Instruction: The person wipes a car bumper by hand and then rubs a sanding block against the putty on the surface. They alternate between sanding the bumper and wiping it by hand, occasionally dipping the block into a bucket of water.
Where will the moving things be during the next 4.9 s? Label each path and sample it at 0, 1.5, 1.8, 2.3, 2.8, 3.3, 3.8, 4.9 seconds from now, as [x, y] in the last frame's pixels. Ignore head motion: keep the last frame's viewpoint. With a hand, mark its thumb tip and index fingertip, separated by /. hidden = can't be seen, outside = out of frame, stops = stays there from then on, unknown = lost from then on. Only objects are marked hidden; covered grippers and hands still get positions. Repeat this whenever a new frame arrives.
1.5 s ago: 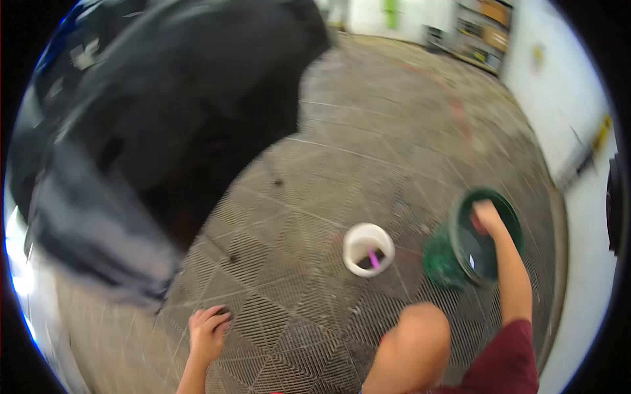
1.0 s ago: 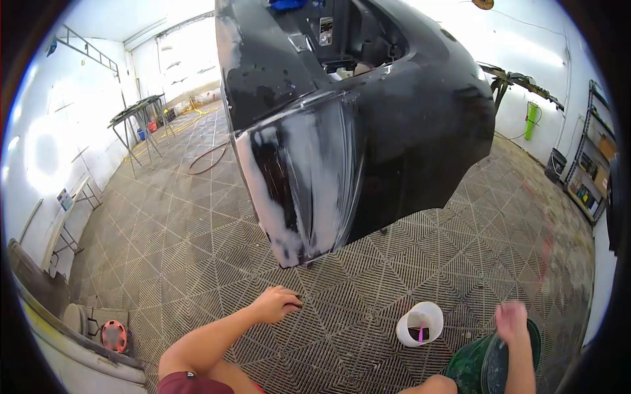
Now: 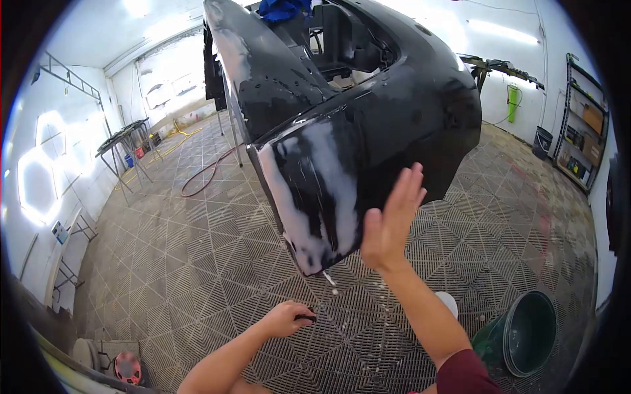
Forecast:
black sanding block with sandpaper: [307, 317] [304, 314] [311, 304] [307, 300] [339, 326] [539, 312] hidden [365, 365]
left hand: [309, 322]/[312, 315] [286, 291]/[304, 302] [291, 291]/[310, 301] [309, 289]/[305, 291] [302, 293]/[303, 300] [341, 319]/[336, 318] [348, 326]/[342, 323] [329, 284]/[273, 219]
right hand: [365, 206]/[406, 168] [303, 320]/[303, 302] [309, 309]/[314, 298] [313, 290]/[303, 293] [342, 333]/[337, 320] [536, 313]/[542, 307] [523, 333]/[521, 332] [372, 371]/[361, 362]

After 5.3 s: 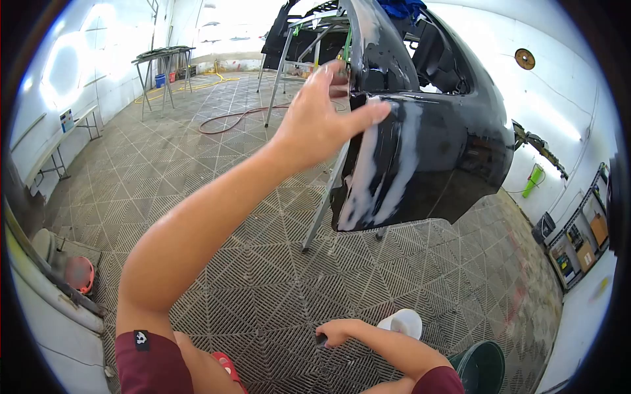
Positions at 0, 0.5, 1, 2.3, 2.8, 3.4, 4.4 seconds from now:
black sanding block with sandpaper: [322, 339] [313, 335] [302, 310] [365, 183] [381, 107] [371, 196] [357, 187]
left hand: [385, 113]/[336, 63] [365, 203]/[331, 143] [320, 219]/[320, 209] [344, 140]/[360, 181] [346, 145]/[356, 188] [350, 148]/[353, 186] [344, 143]/[351, 187]
right hand: [328, 343]/[320, 334] [318, 341]/[312, 332] [307, 320]/[300, 305] [361, 188]/[370, 167] [378, 122]/[384, 97] [373, 204]/[373, 184] [360, 188]/[359, 168]

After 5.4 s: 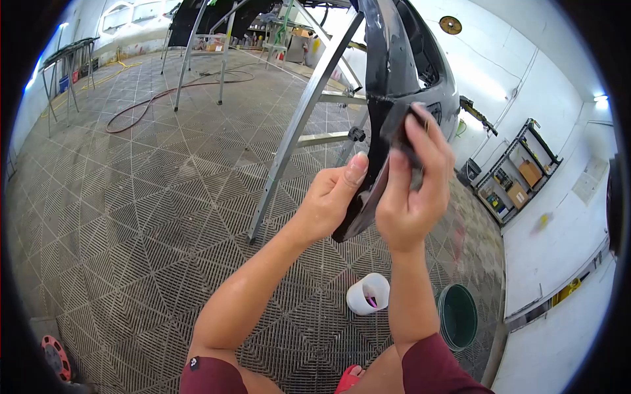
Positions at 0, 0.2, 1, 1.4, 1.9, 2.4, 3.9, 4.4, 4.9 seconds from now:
black sanding block with sandpaper: [404, 134] [353, 248] [364, 273] [383, 226] [396, 183] [414, 103] [370, 217] [388, 182] [393, 172]
left hand: [356, 148]/[371, 195] [354, 154]/[362, 197] [394, 183]/[371, 170] [372, 69]/[396, 86] [365, 73]/[396, 94] [361, 78]/[382, 107] [361, 82]/[390, 90] [359, 86]/[384, 88] [360, 81]/[389, 93]
right hand: [392, 168]/[403, 141] [345, 243]/[352, 231] [350, 278]/[364, 267] [369, 238]/[390, 218] [381, 186]/[398, 162] [397, 112]/[407, 83] [364, 216]/[370, 205] [381, 180]/[389, 163] [388, 175]/[396, 160]

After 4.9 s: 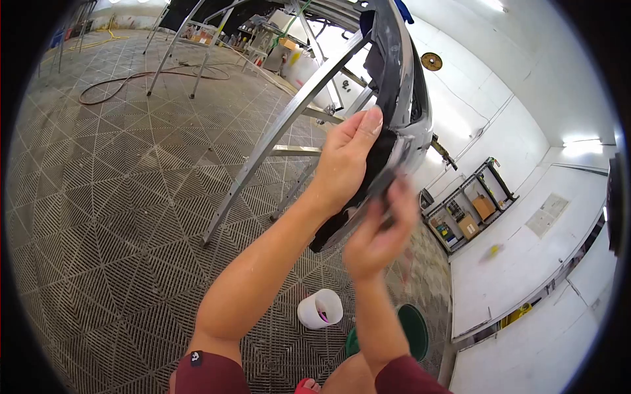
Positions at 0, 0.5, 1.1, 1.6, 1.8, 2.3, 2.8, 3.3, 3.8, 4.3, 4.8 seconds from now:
black sanding block with sandpaper: [385, 193] [337, 249] [415, 137] [376, 205] [411, 136] [406, 144] [405, 139] [411, 139] [414, 138] [384, 196] [407, 137]
left hand: [373, 107]/[395, 124] [370, 108]/[389, 121] [377, 107]/[397, 120] [372, 115]/[390, 118] [374, 112]/[393, 115] [369, 107]/[389, 119] [364, 117]/[385, 123] [368, 115]/[389, 128] [371, 111]/[390, 125] [371, 114]/[390, 128] [373, 107]/[392, 125]
right hand: [378, 195]/[390, 183] [342, 241]/[345, 236] [404, 155]/[417, 136] [372, 201]/[386, 188] [403, 150]/[415, 128] [405, 153]/[408, 128] [405, 151]/[406, 128] [406, 146]/[412, 122] [408, 143]/[416, 122] [382, 190]/[397, 169] [405, 163]/[412, 135]

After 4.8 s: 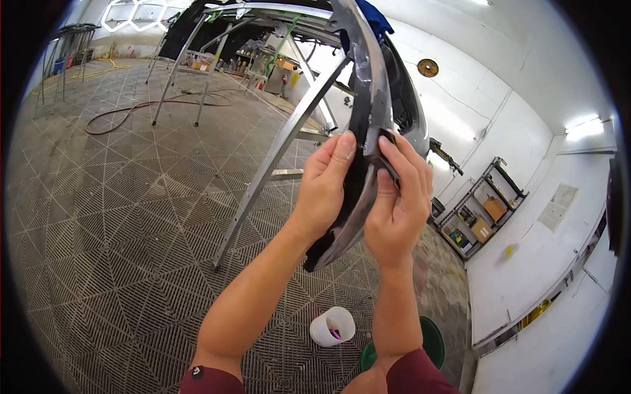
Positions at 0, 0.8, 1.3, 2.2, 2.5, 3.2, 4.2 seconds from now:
black sanding block with sandpaper: [382, 154] [379, 187] [376, 175] [379, 152] [380, 155] [311, 318] [308, 325]
left hand: [345, 129]/[366, 144] [344, 135]/[362, 152] [346, 133]/[364, 149] [347, 133]/[367, 147] [344, 136]/[362, 151] [392, 128]/[382, 156] [395, 215]/[405, 143]
right hand: [384, 179]/[386, 150] [380, 203]/[381, 178] [375, 183]/[380, 161] [386, 183]/[384, 152] [388, 181]/[384, 143] [322, 324]/[308, 317] [315, 332]/[306, 326]

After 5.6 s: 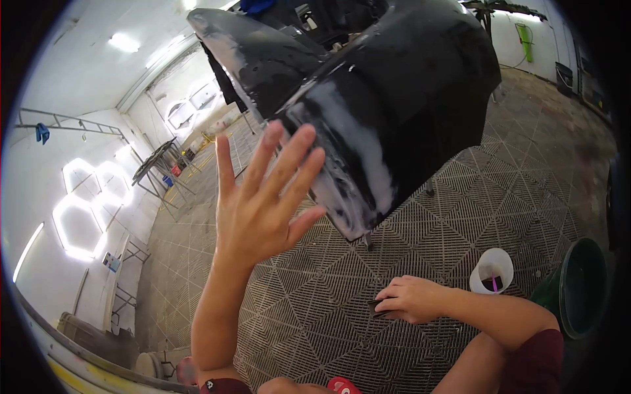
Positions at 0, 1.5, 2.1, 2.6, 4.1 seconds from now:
black sanding block with sandpaper: [381, 306] [491, 125] [430, 243] [402, 242] [395, 261]
left hand: [324, 204]/[319, 147] [409, 246]/[432, 217] [349, 146]/[355, 83] [390, 238]/[399, 191] [334, 169]/[274, 153]
right hand: [389, 317]/[378, 307] [507, 134]/[483, 105] [436, 246]/[424, 236] [410, 246]/[401, 238] [400, 278]/[387, 256]

